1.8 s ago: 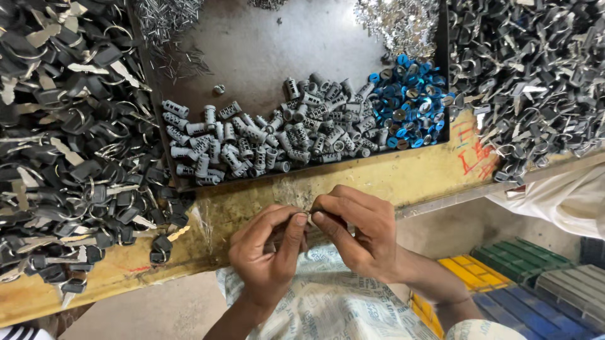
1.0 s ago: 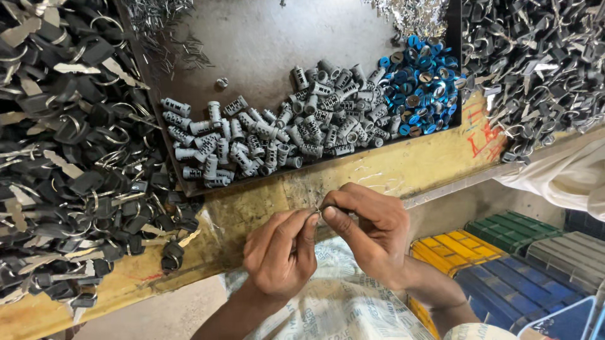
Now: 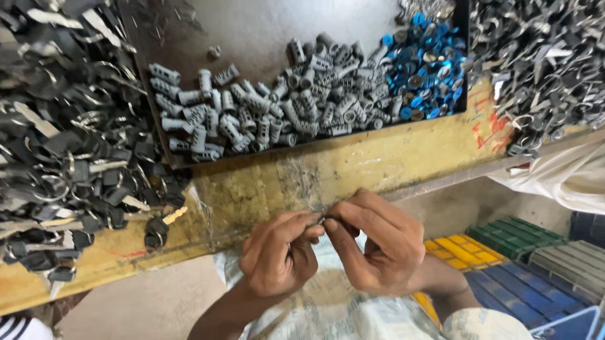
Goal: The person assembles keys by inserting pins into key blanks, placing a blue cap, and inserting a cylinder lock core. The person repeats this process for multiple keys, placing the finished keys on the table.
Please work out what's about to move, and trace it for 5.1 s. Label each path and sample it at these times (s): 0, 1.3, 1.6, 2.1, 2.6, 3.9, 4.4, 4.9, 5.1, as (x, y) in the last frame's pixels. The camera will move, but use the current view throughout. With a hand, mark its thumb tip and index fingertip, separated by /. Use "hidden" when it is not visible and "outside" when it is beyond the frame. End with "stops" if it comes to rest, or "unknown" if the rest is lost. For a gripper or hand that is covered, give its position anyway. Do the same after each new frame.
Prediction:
small round metal lock insert: (321, 220) (315, 185) (316, 188) (284, 185) (265, 182) (295, 181) (310, 195) (296, 182) (285, 181)
thin metal pin: hidden hidden hidden hidden hidden (290, 177) (314, 195) hidden hidden
left hand: (306, 215)/(311, 212) (310, 189)/(315, 194) (311, 192)/(318, 193) (288, 192)/(291, 195) (269, 185)/(270, 184) (291, 191)/(303, 184) (303, 203)/(315, 200) (296, 192)/(304, 188) (285, 188)/(294, 184)
right hand: (331, 212)/(332, 206) (325, 183)/(321, 180) (326, 184)/(322, 178) (355, 112)/(349, 108) (236, 12)/outside (287, 182)/(306, 169) (314, 191)/(326, 187) (313, 190)/(302, 176) (311, 109)/(311, 119)

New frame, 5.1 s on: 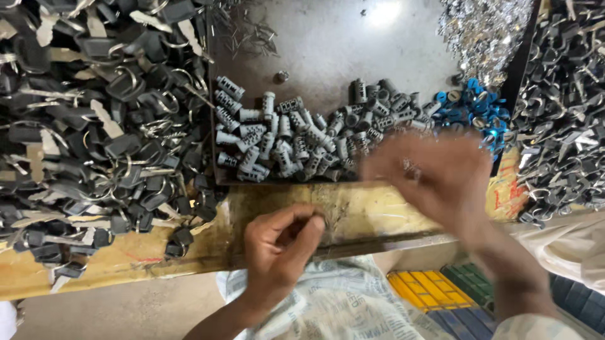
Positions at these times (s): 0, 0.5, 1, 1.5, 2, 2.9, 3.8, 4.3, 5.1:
grey slotted lock cylinder: hidden hidden (349, 226) (350, 231) (351, 230) (325, 219) (358, 245) (360, 284) (331, 247)
blue lock cap: hidden hidden hidden hidden hidden hidden (363, 234) (363, 284) (333, 244)
small round metal lock insert: (318, 215) (305, 205) (338, 219) (340, 223) (345, 227) hidden hidden hidden hidden
left hand: (318, 223)/(326, 219) (307, 212)/(314, 221) (330, 223)/(335, 235) (335, 226)/(335, 230) (340, 233)/(334, 229) (327, 218)/(326, 211) (359, 250)/(352, 242) (359, 279)/(353, 239) (336, 244)/(331, 232)
right hand: (365, 155)/(364, 165) (361, 65)/(348, 34) (359, 228)/(357, 211) (355, 231)/(366, 218) (352, 238)/(367, 223) (440, 84)/(442, 77) (372, 244)/(374, 227) (374, 292)/(372, 271) outside

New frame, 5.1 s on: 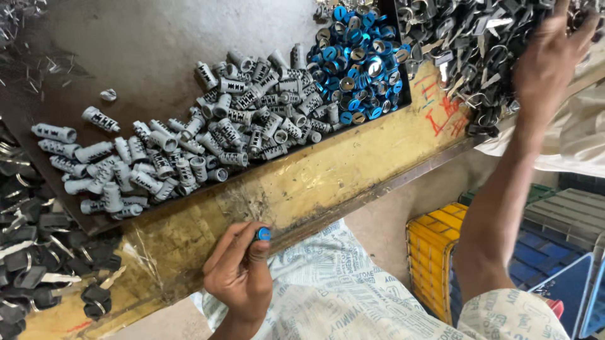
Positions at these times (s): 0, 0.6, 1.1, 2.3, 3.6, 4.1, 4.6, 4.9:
grey slotted lock cylinder: (262, 237) (252, 239) (254, 237) (258, 238) (254, 200) stops
blue lock cap: (264, 233) (254, 234) (256, 233) (265, 236) (262, 194) stops
black-headed keys on a ring: hidden hidden hidden (291, 225) (270, 180) stops
bunch of black-headed keys: (487, 109) (487, 109) (362, 146) (340, 150) stops
small round metal lock insert: hidden hidden hidden hidden hidden (271, 234) (246, 213) (239, 211)
left hand: (263, 233)/(259, 222) (253, 231)/(252, 222) (254, 229)/(254, 220) (262, 234)/(267, 222) (250, 211)/(242, 203) (255, 234)/(278, 227) (243, 213)/(246, 207) (251, 207)/(245, 210)
right hand: (561, 21)/outside (569, 116)/(555, 72) (357, 176)/(398, 141) (295, 227)/(288, 210) outside (272, 236)/(275, 229) (235, 54)/(250, 68) outside

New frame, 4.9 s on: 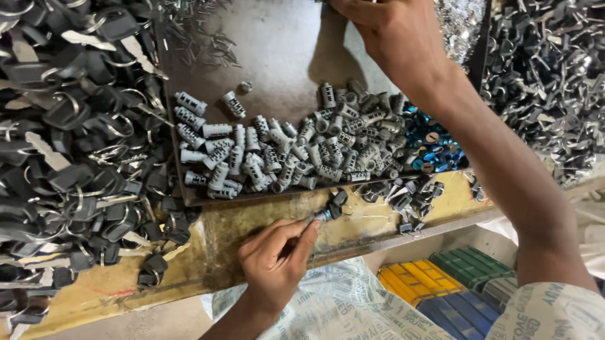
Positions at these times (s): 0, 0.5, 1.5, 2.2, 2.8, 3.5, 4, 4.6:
small round metal lock insert: (306, 225) (295, 219) (301, 217) (309, 218) (322, 238) (289, 217) (285, 214) (316, 231)
left hand: (313, 224)/(307, 225) (302, 221)/(299, 219) (306, 219)/(305, 218) (306, 223)/(312, 222) (316, 235)/(311, 235) (293, 222)/(295, 219) (290, 222)/(296, 215) (311, 233)/(326, 236)
right hand: (353, 13)/(334, 8) (352, 18)/(341, 13) (370, 24)/(367, 15) (352, 214)/(350, 207) (329, 233)/(340, 225) (273, 75)/(245, 66) (293, 103)/(295, 90) (326, 238)/(344, 236)

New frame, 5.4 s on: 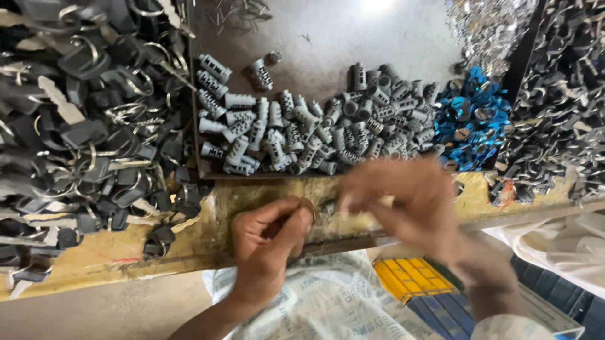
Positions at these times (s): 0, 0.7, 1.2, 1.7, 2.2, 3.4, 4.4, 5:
grey slotted lock cylinder: hidden (369, 45) (341, 215) (331, 214) (339, 224) (301, 221) (329, 236) (332, 293)
small round metal lock insert: (307, 205) (309, 204) (325, 209) (323, 210) hidden hidden hidden hidden
left hand: (306, 217)/(314, 214) (308, 214)/(319, 218) (318, 213)/(324, 226) (321, 216)/(315, 222) (347, 238)/(334, 220) (315, 223)/(298, 221) (334, 240)/(327, 240) (341, 284)/(337, 258)
right hand: (346, 186)/(338, 184) (365, 49)/(364, 41) (341, 221)/(347, 194) (339, 221)/(343, 201) (339, 229)/(350, 210) (472, 64)/(475, 64) (398, 191)/(388, 186) (338, 298)/(341, 265)

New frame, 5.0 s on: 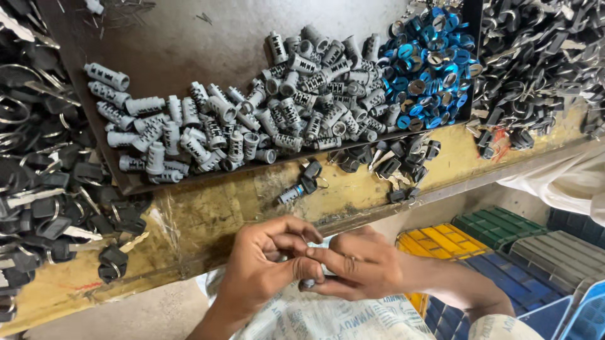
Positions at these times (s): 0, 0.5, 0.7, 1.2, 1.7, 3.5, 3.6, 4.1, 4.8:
grey slotted lock cylinder: (287, 196) (287, 196) (287, 196) (268, 203) (250, 210) hidden hidden hidden hidden
grey slotted lock cylinder: (308, 280) (262, 232) (270, 236) (246, 229) (223, 230) hidden hidden hidden hidden
blue lock cap: (299, 190) (299, 190) (293, 194) (280, 203) (266, 213) hidden hidden hidden hidden
blue lock cap: hidden (266, 230) (274, 234) (249, 225) (225, 226) hidden hidden hidden hidden
black-headed keys on a ring: (310, 177) (310, 177) (308, 176) (273, 226) (283, 216) hidden hidden hidden hidden
left hand: (315, 270)/(311, 243) (267, 233)/(271, 221) (270, 237)/(284, 226) (245, 226)/(257, 214) (220, 227)/(233, 213) (284, 206)/(272, 224) (286, 205)/(274, 224) (297, 215)/(298, 217) (293, 212)/(298, 211)
right hand: (317, 284)/(312, 250) (326, 198)/(326, 181) (310, 192)/(320, 173) (308, 205)/(310, 189) (308, 237)/(287, 213) outside outside outside (376, 47)/(366, 47)

